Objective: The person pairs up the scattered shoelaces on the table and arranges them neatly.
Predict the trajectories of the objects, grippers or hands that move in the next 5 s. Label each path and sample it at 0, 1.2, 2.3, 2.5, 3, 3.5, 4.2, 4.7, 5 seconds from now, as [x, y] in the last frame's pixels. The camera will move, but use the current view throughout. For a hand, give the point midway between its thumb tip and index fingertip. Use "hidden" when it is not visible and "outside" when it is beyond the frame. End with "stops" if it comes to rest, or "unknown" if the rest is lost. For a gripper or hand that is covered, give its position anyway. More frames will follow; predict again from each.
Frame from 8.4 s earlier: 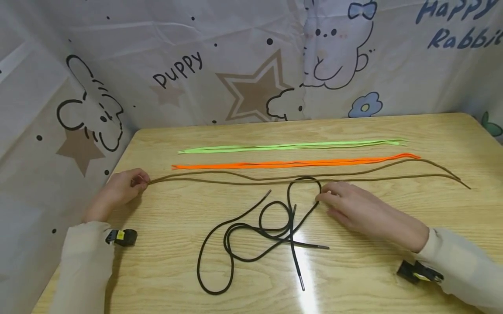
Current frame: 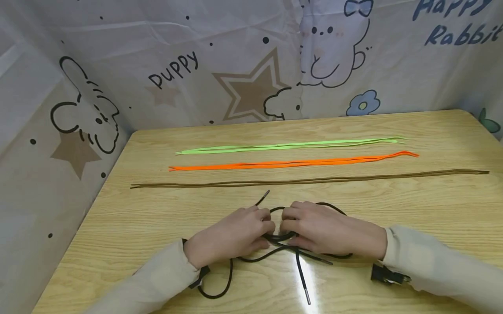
black shoelace: [263, 235] [283, 217] [305, 187] [305, 187] [309, 194] stops
left hand: [264, 239] [236, 217] [163, 195] [155, 194] [142, 194] [138, 192] [133, 196] [149, 188] [236, 203]
right hand: [280, 236] [327, 221] [436, 173] [443, 175] [458, 179] [467, 178] unknown

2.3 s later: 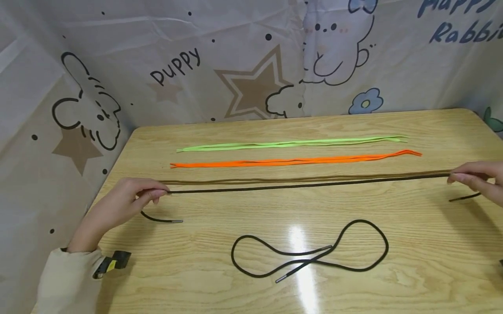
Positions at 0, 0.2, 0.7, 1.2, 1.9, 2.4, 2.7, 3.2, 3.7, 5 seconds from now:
black shoelace: [307, 261] [307, 261] [307, 261] [307, 261] [307, 261] [307, 261] [307, 261] [304, 261] [302, 254] [274, 254]
left hand: [165, 192] [156, 191] [144, 191] [140, 189] [135, 193] [150, 185] [238, 201] [282, 249] [279, 246] [213, 206]
right hand: [439, 173] [446, 174] [461, 179] [471, 177] unknown

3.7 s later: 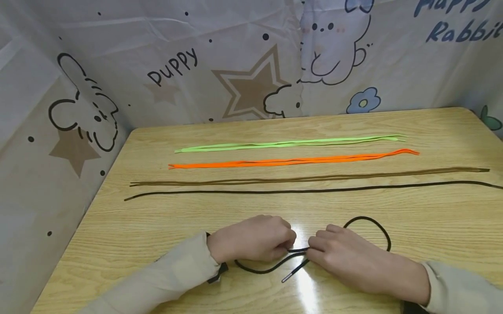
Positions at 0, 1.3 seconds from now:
black shoelace: [301, 254] [273, 254]
left hand: [278, 246] [211, 206]
right hand: [306, 255] [320, 231]

